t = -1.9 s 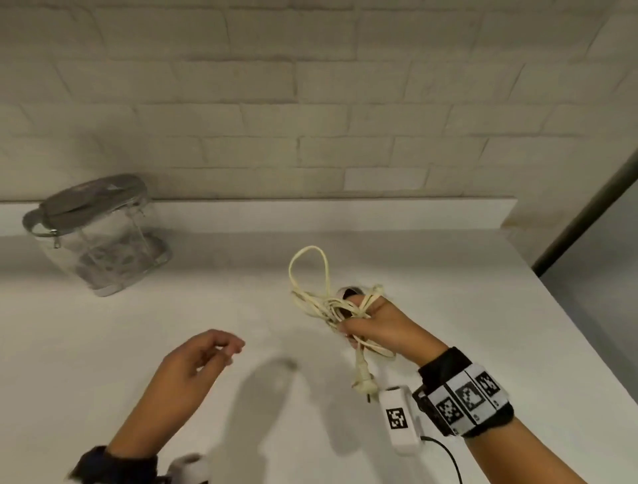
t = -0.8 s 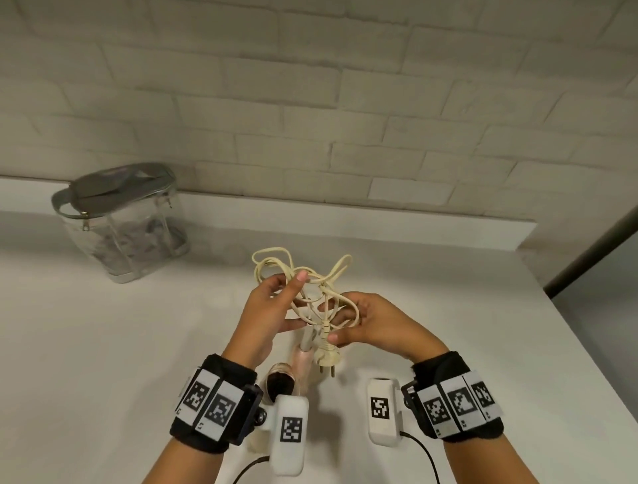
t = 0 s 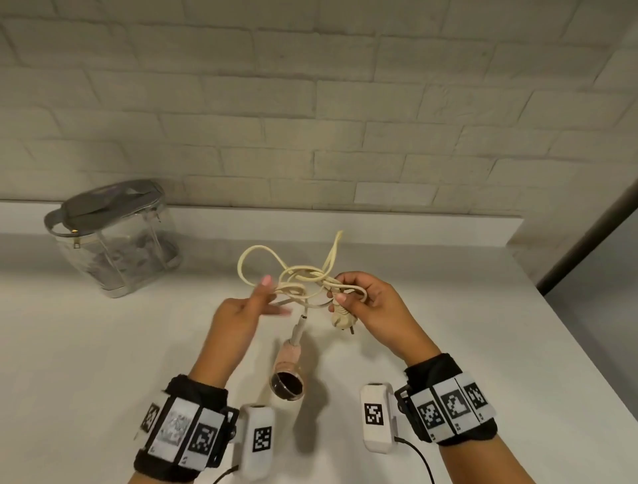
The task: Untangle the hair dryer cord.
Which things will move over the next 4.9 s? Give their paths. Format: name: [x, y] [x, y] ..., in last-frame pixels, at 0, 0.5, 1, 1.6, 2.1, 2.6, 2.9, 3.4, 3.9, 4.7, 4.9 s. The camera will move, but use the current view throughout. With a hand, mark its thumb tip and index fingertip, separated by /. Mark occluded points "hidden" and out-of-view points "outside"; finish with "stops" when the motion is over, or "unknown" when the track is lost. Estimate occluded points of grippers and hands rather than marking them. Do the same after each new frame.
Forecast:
pink and white hair dryer with cream cord: [288, 371] [295, 385] [291, 388] [292, 389] [291, 385] [290, 386] [282, 395] [274, 389] [290, 387] [289, 385] [290, 377]
left hand: [274, 276]/[291, 305] [316, 272]/[321, 256] [287, 282]/[303, 269] [236, 264]/[231, 244] [317, 312]/[284, 276] [285, 287]/[298, 290] [259, 277]/[268, 276] [237, 297]/[243, 280] [272, 273]/[286, 296] [291, 269]/[303, 253] [307, 277]/[313, 257]
right hand: [338, 293]/[332, 283] [334, 290]/[334, 286] [333, 286]/[329, 286] [335, 272]/[337, 289] [332, 258]/[327, 261] [292, 297]/[289, 289] [369, 231]/[354, 236] [334, 272]/[344, 266] [327, 277]/[338, 277] [345, 291]/[326, 289] [365, 285]/[355, 299]

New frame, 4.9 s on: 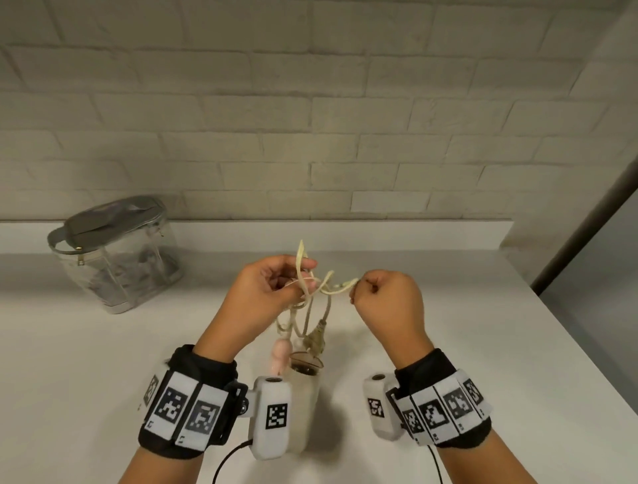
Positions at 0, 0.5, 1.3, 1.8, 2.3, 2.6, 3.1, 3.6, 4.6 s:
pink and white hair dryer with cream cord: [300, 381] [302, 385] [300, 400] [298, 397] [313, 390] [318, 387] [310, 384] [294, 390] [278, 395]
left hand: [313, 283]/[317, 264] [243, 241]/[250, 214] [186, 237]/[192, 242] [247, 275]/[234, 270] [285, 291]/[282, 296] [311, 297]/[308, 294] [305, 300]/[306, 299] [284, 277]/[293, 291] [237, 258]/[248, 279]
right hand: [367, 289]/[358, 303] [333, 292]/[308, 269] [354, 283]/[348, 265] [351, 249]/[347, 248] [327, 274]/[325, 216] [323, 229]/[327, 192] [382, 197]/[396, 181] [380, 269]/[378, 268] [433, 209]/[434, 209]

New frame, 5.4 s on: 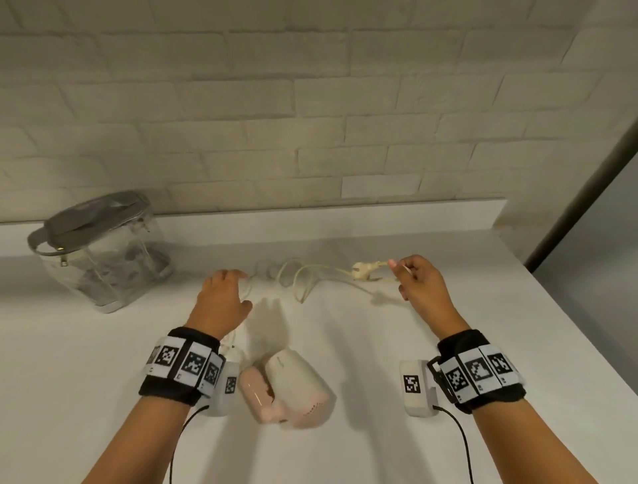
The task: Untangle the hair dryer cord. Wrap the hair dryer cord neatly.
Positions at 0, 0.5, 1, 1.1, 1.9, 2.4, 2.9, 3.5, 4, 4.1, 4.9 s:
pink and white hair dryer with cream cord: [287, 388] [286, 387] [284, 388] [283, 391] [400, 328] [408, 321] [389, 329] [377, 332] [364, 345] [371, 343] [374, 331]
left hand: [245, 302]/[243, 274] [292, 271]/[299, 283] [200, 210]/[206, 214] [178, 226]/[184, 229] [82, 342]/[45, 360] [290, 332]/[310, 318] [325, 304]/[314, 333] [332, 372]/[300, 369] [317, 210]/[285, 233] [301, 207]/[286, 213] [313, 326]/[315, 337]
right hand: [390, 259]/[397, 273] [456, 247]/[451, 258] [352, 275]/[365, 260] [272, 356]/[273, 326] [332, 340]/[320, 316] [317, 321]/[314, 322] [400, 232]/[400, 247] [372, 243]/[361, 244] [322, 256]/[311, 286] [315, 265]/[328, 296] [380, 241]/[378, 252]

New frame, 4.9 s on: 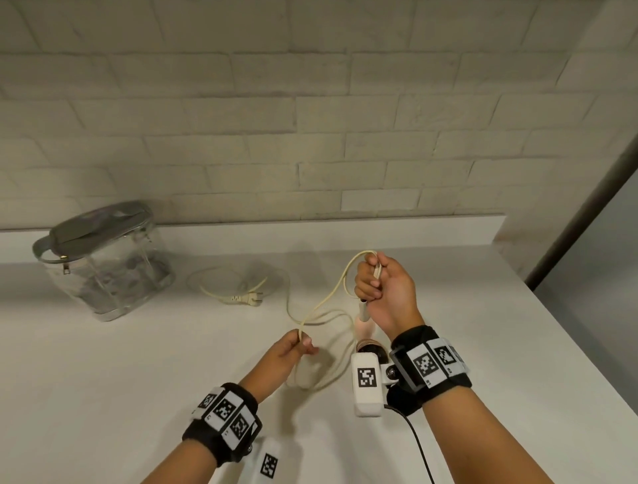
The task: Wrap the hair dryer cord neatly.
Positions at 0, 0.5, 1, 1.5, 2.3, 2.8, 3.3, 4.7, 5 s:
pink and white hair dryer with cream cord: [369, 345] [366, 346] [345, 366] [370, 357] [355, 349] [351, 361] [365, 353] [352, 357] [346, 351]
left hand: [308, 339]/[311, 350] [301, 345]/[292, 361] [306, 255]/[320, 247] [290, 320]/[296, 312] [334, 338]/[340, 362] [320, 275]/[298, 243] [271, 329]/[288, 312] [326, 340]/[310, 341] [293, 352]/[307, 348]
right hand: [377, 256]/[374, 267] [363, 250]/[349, 255] [321, 267]/[313, 298] [380, 247]/[380, 271] [351, 253]/[343, 268] [310, 261]/[322, 296] [349, 264]/[356, 268] [366, 244]/[367, 265] [373, 244]/[365, 261]

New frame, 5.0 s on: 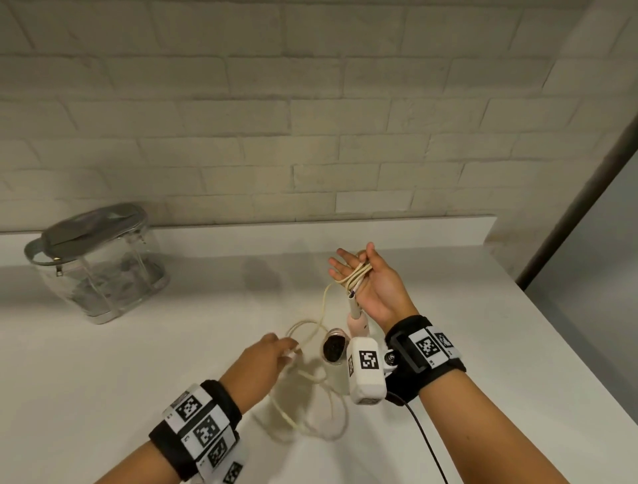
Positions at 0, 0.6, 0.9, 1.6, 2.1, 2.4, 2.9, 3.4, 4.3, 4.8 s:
pink and white hair dryer with cream cord: [341, 349] [341, 359] [334, 371] [345, 362] [344, 359] [348, 359] [332, 350] [341, 362] [336, 347] [327, 352]
left hand: [288, 352]/[302, 347] [311, 254]/[308, 262] [323, 275]/[331, 255] [323, 296]/[327, 291] [318, 275]/[334, 272] [282, 317]/[301, 296] [282, 355]/[322, 348] [296, 258]/[290, 253] [278, 364]/[298, 329] [299, 279]/[312, 273]
right hand: [367, 244]/[360, 260] [295, 283]/[305, 299] [303, 305]/[327, 329] [325, 286]/[324, 291] [347, 262]/[346, 279] [368, 251]/[364, 266] [345, 251]/[333, 261] [319, 266]/[313, 296] [354, 247]/[340, 259] [317, 261]/[306, 277]

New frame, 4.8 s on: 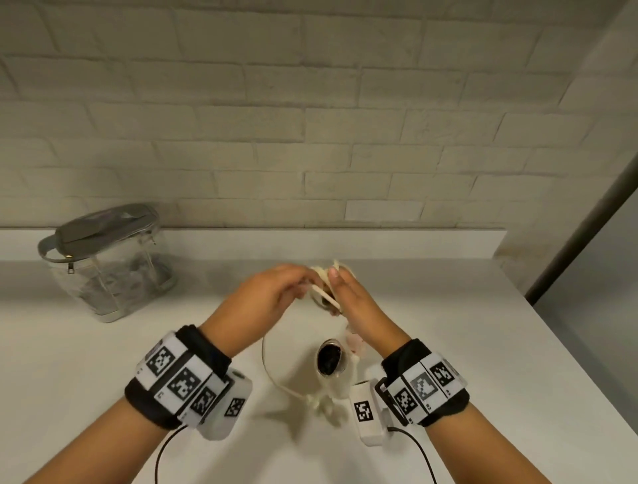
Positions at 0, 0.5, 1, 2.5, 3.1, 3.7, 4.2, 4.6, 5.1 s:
left hand: [310, 288]/[323, 283] [295, 258]/[283, 268] [290, 361]/[286, 373] [343, 279]/[337, 279] [334, 267]/[332, 294] [324, 276]/[317, 296] [325, 267]/[329, 281] [320, 259]/[329, 275] [316, 255]/[321, 276]
right hand: [329, 270]/[316, 286] [315, 295]/[318, 307] [375, 259]/[367, 274] [356, 258]/[316, 288] [367, 257]/[346, 279] [391, 238]/[378, 246] [328, 282]/[326, 293] [324, 316]/[326, 268] [346, 258]/[338, 242]

